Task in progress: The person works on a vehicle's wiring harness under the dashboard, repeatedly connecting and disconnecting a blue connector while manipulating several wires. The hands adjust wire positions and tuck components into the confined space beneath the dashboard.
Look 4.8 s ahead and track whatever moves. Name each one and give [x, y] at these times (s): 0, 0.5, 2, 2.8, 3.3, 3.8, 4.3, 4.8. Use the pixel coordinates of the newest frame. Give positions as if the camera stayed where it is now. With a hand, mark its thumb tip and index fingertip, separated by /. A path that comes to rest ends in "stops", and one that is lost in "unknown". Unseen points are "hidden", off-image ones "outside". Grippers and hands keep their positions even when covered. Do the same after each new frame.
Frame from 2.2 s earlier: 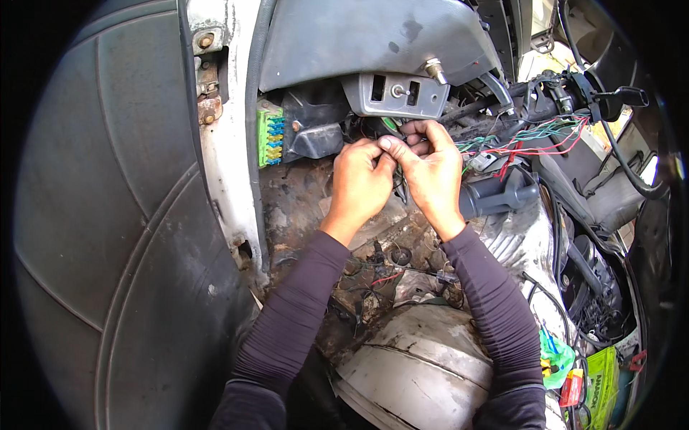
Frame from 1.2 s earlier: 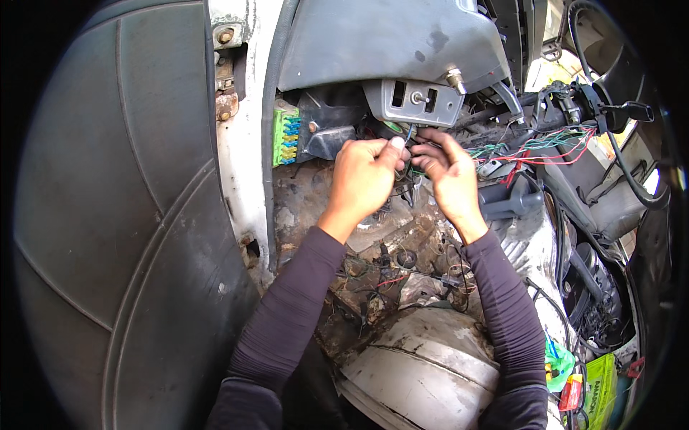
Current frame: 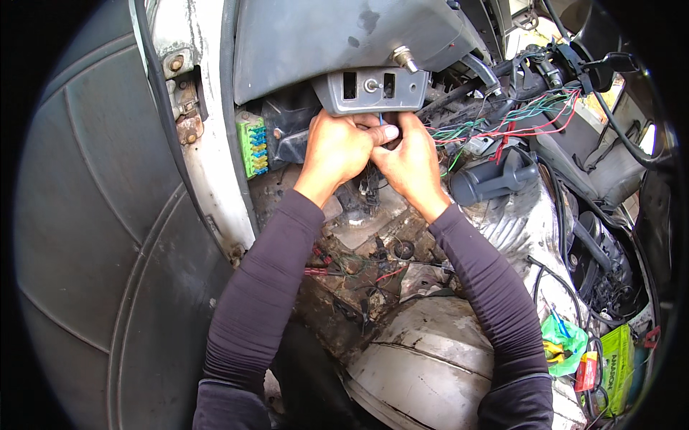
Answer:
black electrical tape roll with green core: [392, 133] [364, 135] hidden [420, 278] stops
blue relay connector with wires: [366, 174] [369, 171] [371, 176] [350, 171] [366, 169] [354, 169] [343, 171] [337, 171]
left hand: [394, 133]/[379, 127] [362, 145]/[370, 123] [380, 160]/[362, 137] [357, 154]/[362, 143] [368, 151]/[355, 142] [350, 117]/[351, 115] [358, 130]/[354, 118] [355, 149]/[350, 112]
right hand: [366, 142]/[390, 119] [381, 150]/[383, 129] [408, 286]/[411, 267] [356, 169]/[360, 154] [350, 175]/[357, 156] [345, 174]/[348, 157] [360, 180]/[364, 175] [375, 153]/[375, 145]

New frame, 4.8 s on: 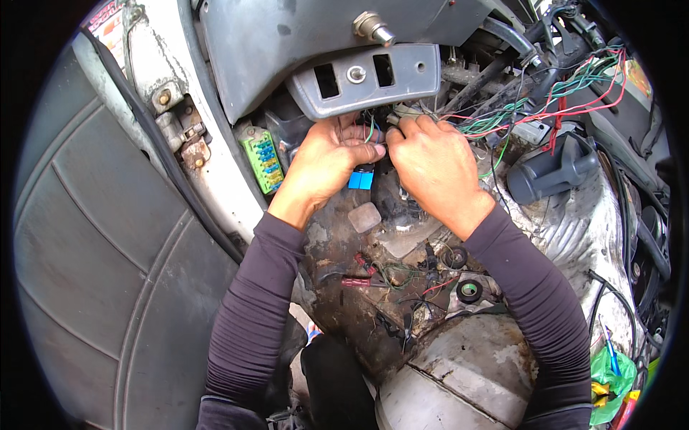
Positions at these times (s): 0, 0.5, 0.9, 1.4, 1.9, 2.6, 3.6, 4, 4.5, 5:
blue relay connector with wires: [361, 178] [368, 181] [365, 178] [365, 180] [367, 180] [390, 183] [419, 164] [423, 160] [387, 185] [385, 176]
left hand: [377, 152]/[371, 110] [375, 143]/[357, 116] [353, 150]/[367, 129] [350, 154]/[317, 136] [352, 178]/[340, 160] [364, 158]/[363, 150] [351, 143]/[369, 154] [387, 190]/[373, 199] [383, 198]/[377, 195] [374, 116]/[389, 128]
right hand: [403, 154]/[403, 144] [422, 160]/[428, 155] [408, 140]/[395, 133] [412, 146]/[403, 136] [405, 154]/[394, 152] [386, 171]/[374, 163] [406, 181]/[408, 148] [410, 175]/[412, 147] [359, 152]/[382, 133] [386, 122]/[383, 138]

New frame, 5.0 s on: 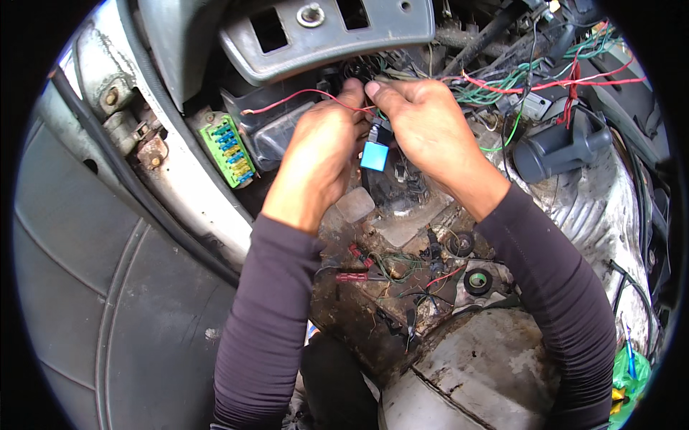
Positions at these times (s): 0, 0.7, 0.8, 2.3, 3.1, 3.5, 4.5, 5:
blue relay connector with wires: [375, 155] hidden hidden [405, 150] [403, 154] [406, 151] [404, 154] [360, 167]
left hand: [357, 84]/[376, 98] [371, 74]/[373, 89] [374, 74]/[372, 87] [377, 159]/[360, 131] [310, 209]/[290, 199] [374, 104]/[377, 107] [355, 133]/[351, 118] [321, 279]/[302, 252]
right hand: [371, 89]/[369, 110] [376, 91]/[382, 123] [374, 92]/[386, 125] [382, 104]/[372, 120] [379, 115]/[373, 132] [385, 109]/[381, 132] [395, 129]/[401, 114] [558, 239]/[552, 202]

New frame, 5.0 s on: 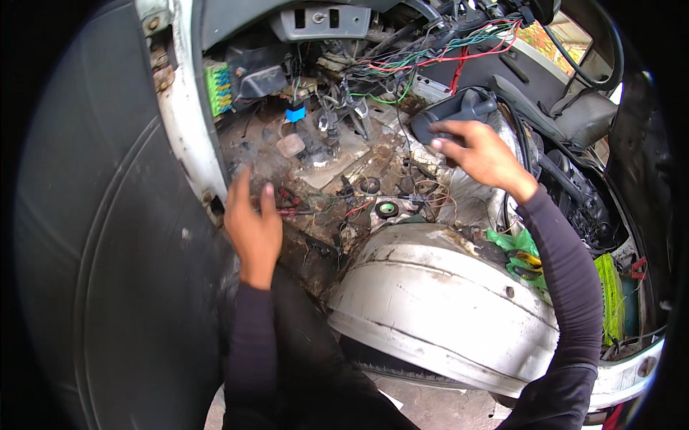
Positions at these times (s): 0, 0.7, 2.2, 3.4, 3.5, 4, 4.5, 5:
blue relay connector with wires: [295, 114] [295, 114] [295, 114] [349, 38] [347, 39] hidden hidden hidden
left hand: [270, 194]/[255, 174] [287, 345]/[283, 335] [272, 97]/[277, 96] [261, 98]/[262, 85] [256, 99]/[258, 85] [278, 58]/[276, 45] [277, 33]/[273, 21] [263, 37]/[265, 31]
right hand: [438, 144]/[433, 128] [498, 214]/[489, 194] [533, 281]/[524, 262] [337, 45]/[341, 39] [335, 45]/[340, 38] [339, 21]/[341, 12] [301, 44]/[301, 27] [307, 36]/[303, 25]

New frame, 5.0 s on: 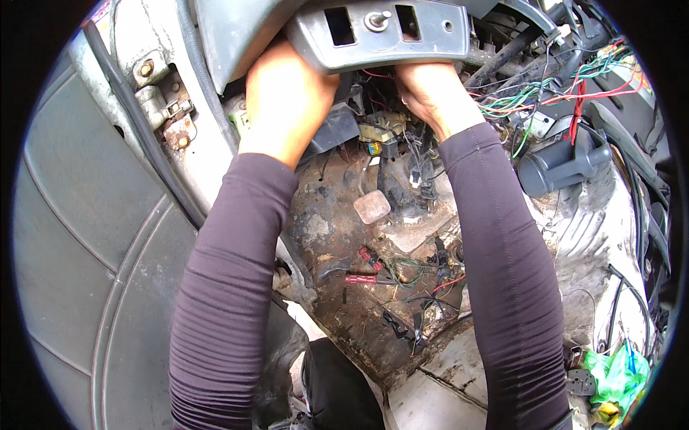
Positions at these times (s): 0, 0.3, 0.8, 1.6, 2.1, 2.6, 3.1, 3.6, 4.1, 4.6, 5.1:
blue relay connector with wires: hidden hidden [278, 87] [335, 92] [297, 95] [280, 90] [260, 91] [268, 93] [261, 83] [274, 102] [268, 109]
left hand: [315, 62]/[317, 53] [314, 71]/[286, 47] [308, 78]/[275, 80] [299, 105]/[288, 69] [291, 94]/[255, 78] [289, 90]/[256, 79] [282, 86]/[250, 79] [282, 93]/[249, 79] [286, 90]/[247, 74] [289, 126]/[246, 95] [442, 209]/[437, 184]
right hand: [380, 58]/[372, 42] [371, 55]/[374, 45] [383, 61]/[385, 44] [377, 57]/[374, 49] [380, 76]/[380, 72] [343, 78]/[347, 78] [338, 91]/[339, 91] [344, 85]/[341, 85] [402, 70]/[410, 64] [384, 224]/[380, 206] [519, 237]/[531, 225]

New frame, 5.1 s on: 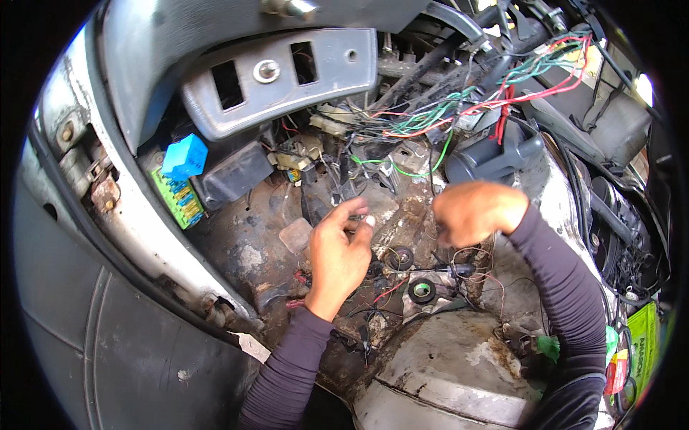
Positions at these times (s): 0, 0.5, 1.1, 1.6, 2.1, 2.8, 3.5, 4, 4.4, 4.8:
length of black wire: [439, 269] [411, 256] [279, 167] [293, 170] [309, 146] hidden hidden [213, 114] [226, 147] hidden
left hand: [367, 227]/[360, 202] [379, 227]/[392, 228] [269, 215]/[280, 197] [278, 206]/[281, 190] [269, 191]/[266, 176] [275, 143]/[232, 101] [267, 85]/[255, 87] [216, 134]/[227, 143] [225, 188]/[239, 192] [197, 157]/[174, 165]
right hand: [449, 242]/[461, 228] [409, 230]/[395, 225] [351, 115]/[334, 99] [334, 130]/[305, 111] [339, 117]/[339, 99] [358, 52]/[344, 48] [336, 73]/[324, 68] [300, 151]/[280, 111] [278, 272]/[251, 226] [276, 143]/[271, 149]

